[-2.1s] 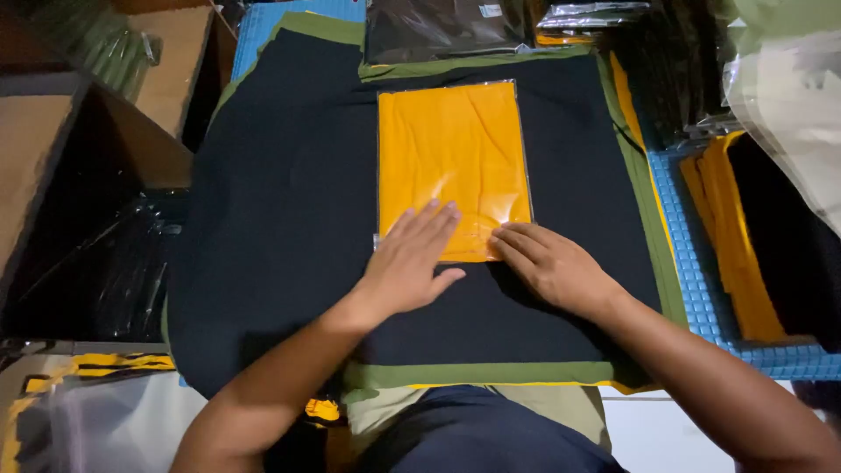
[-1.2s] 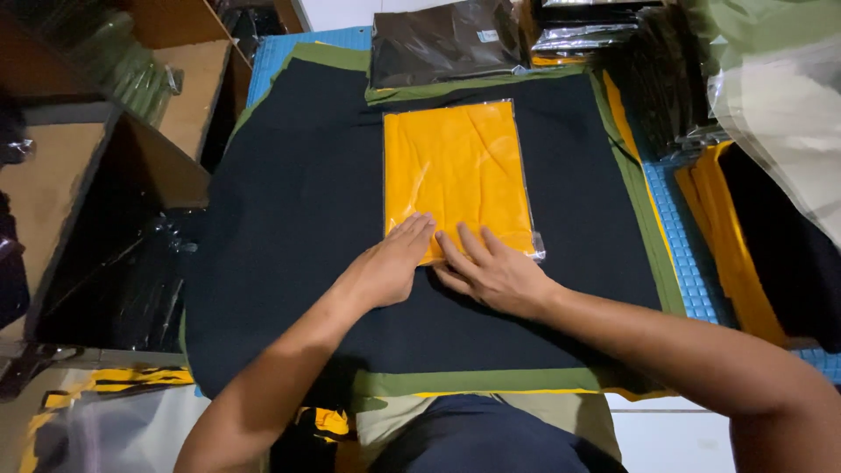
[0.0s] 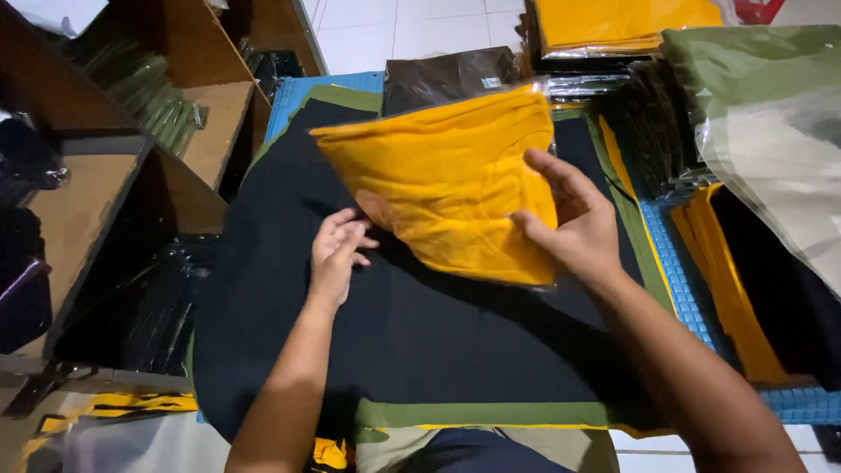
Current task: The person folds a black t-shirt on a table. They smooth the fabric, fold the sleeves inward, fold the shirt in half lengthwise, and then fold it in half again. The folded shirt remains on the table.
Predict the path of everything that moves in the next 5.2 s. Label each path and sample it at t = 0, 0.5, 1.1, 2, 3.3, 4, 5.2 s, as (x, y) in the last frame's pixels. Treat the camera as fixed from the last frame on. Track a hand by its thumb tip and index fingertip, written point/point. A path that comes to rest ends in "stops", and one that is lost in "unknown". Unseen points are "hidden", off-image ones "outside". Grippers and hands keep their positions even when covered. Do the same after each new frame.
yellow shirt in clear plastic bag: (453, 184) (500, 182) (455, 133) (449, 77) (454, 91) stops
left hand: (360, 226)/(355, 213) (423, 189)/(417, 185) (381, 129)/(380, 124) (392, 86)/(384, 80) (455, 174)/(442, 133) (467, 408)/(468, 313) (432, 372)/(456, 360)
right hand: (513, 217)/(531, 159) (566, 193)/(589, 151) (516, 150)/(533, 101) (501, 64)/(506, 52) (461, 175)/(468, 135) (488, 382)/(488, 303) (494, 378)/(475, 350)

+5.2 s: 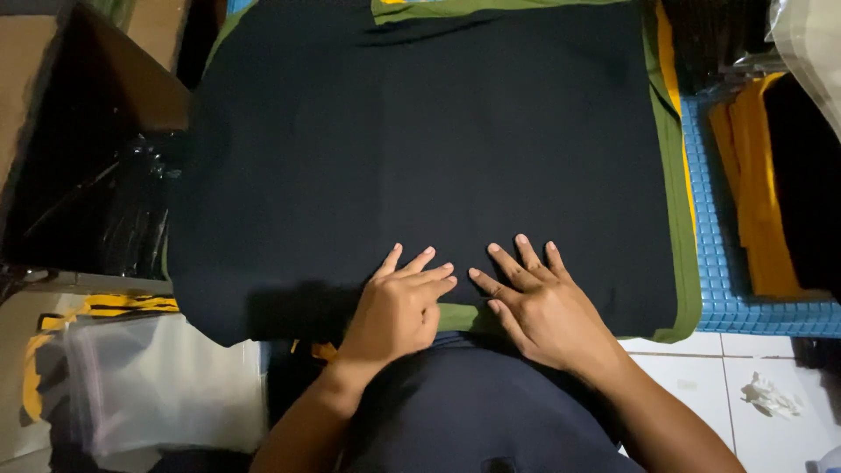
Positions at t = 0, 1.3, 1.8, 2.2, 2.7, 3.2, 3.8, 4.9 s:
black t-shirt: (420, 164) (426, 169) (429, 157) (431, 131) (429, 124) (430, 124) (431, 132) (443, 142)
left hand: (428, 297)/(454, 285) (338, 279)/(311, 277) (184, 252)/(209, 234) (186, 108)/(224, 103) (204, 130)/(227, 100) (209, 88)/(203, 90) (215, 113)/(211, 124) (204, 125)/(201, 146)
right hand: (493, 304)/(474, 275) (645, 301)/(620, 263) (667, 271)/(641, 246) (639, 157)/(642, 151) (632, 152)/(628, 138) (634, 156)/(634, 132) (461, 169)/(457, 135) (283, 96)/(275, 85)

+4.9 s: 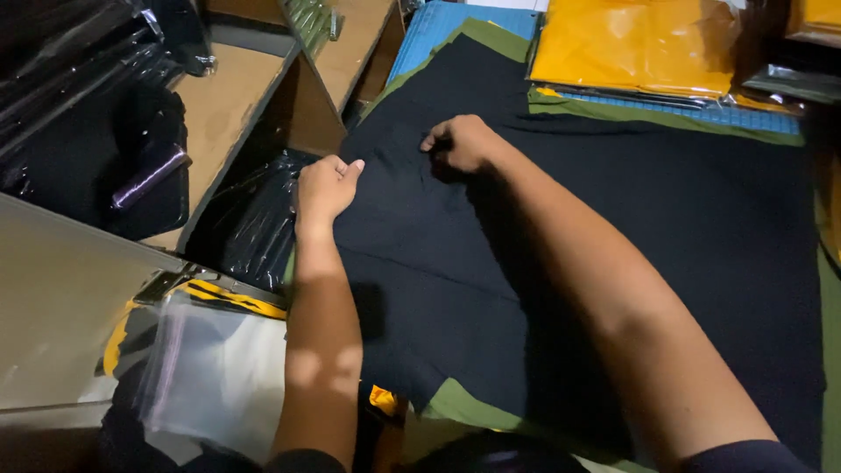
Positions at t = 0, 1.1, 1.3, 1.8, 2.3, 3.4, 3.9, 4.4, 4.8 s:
left hand: (357, 165)/(347, 180) (327, 187)/(312, 217) (317, 186)/(307, 218) (307, 213)/(296, 222) (309, 217)/(299, 223) (430, 256)/(402, 213) (597, 297)/(595, 254) (579, 296)/(583, 242) (554, 273)/(555, 223)
right hand: (430, 154)/(425, 143) (455, 155)/(435, 137) (456, 158)/(437, 135) (444, 148)/(430, 136) (448, 143)/(447, 129) (636, 302)/(670, 243) (728, 294)/(777, 246) (711, 347)/(753, 290) (726, 330)/(795, 279)

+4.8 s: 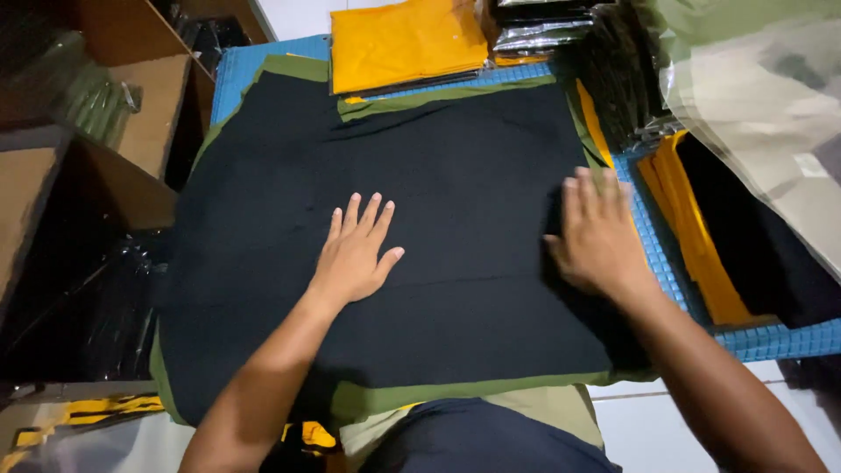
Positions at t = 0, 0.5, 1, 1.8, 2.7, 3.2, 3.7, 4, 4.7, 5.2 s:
black t-shirt: (388, 191) (388, 191) (399, 199) (398, 201) (398, 201) (403, 211) (403, 218) (388, 207) (399, 196) (400, 201)
left hand: (401, 249)/(390, 207) (351, 265)/(353, 224) (209, 244)/(183, 248) (259, 250)/(216, 231) (284, 278)/(238, 259) (247, 270)/(189, 266) (226, 278)/(220, 276) (215, 284)/(168, 274) (177, 292)/(173, 283) (179, 293)/(162, 291)
right hand: (549, 241)/(572, 183) (478, 269)/(476, 208) (477, 267)/(478, 209) (478, 265)/(475, 203) (434, 242)/(425, 208) (275, 193)/(285, 150) (256, 184)/(243, 142) (324, 238)/(294, 233) (310, 256)/(320, 260) (312, 260)/(327, 261)

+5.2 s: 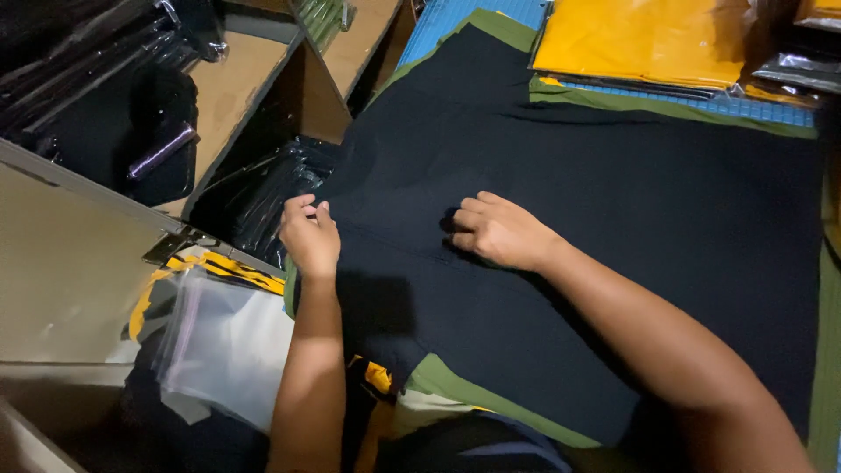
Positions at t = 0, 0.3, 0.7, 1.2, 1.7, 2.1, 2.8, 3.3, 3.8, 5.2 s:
black t-shirt: (559, 210) (560, 210) (553, 213) (553, 213) (542, 204) (552, 198) (553, 189) (552, 198) (545, 205) (563, 216)
left hand: (323, 209)/(312, 201) (322, 210)/(311, 205) (373, 206)/(370, 190) (379, 216)/(344, 186) (451, 184)/(449, 172) (567, 124)/(576, 101) (571, 133)/(572, 123) (516, 120)/(520, 109) (438, 120)/(441, 107) (412, 216)/(388, 215)
right hand: (452, 234)/(464, 240) (453, 239)/(471, 244) (432, 225)/(428, 202) (431, 203)/(449, 160) (582, 129)/(585, 120) (594, 141)/(611, 108) (591, 143)/(610, 129) (658, 161)/(679, 138) (761, 155)/(760, 160) (777, 299)/(785, 286)

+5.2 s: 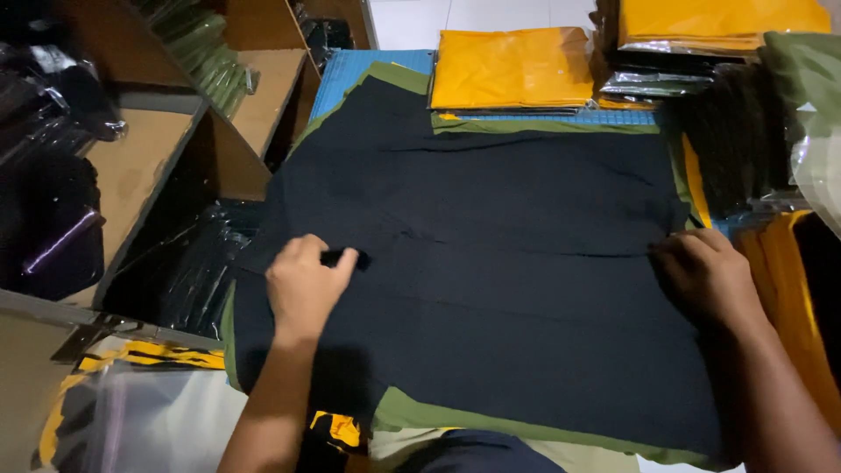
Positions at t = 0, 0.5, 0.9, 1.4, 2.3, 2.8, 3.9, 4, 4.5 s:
left hand: (346, 251)/(322, 254) (348, 274)/(355, 264) (395, 286)/(364, 275) (301, 236)/(283, 243) (296, 238)/(275, 240) (290, 247)/(272, 235) stops
right hand: (662, 258)/(664, 247) (658, 259)/(664, 245) (653, 258)/(656, 244) (433, 287)/(437, 253) (389, 281)/(389, 265) (399, 243)/(392, 235) (380, 266)/(370, 258) (386, 258)/(379, 254) (394, 249)/(386, 232)

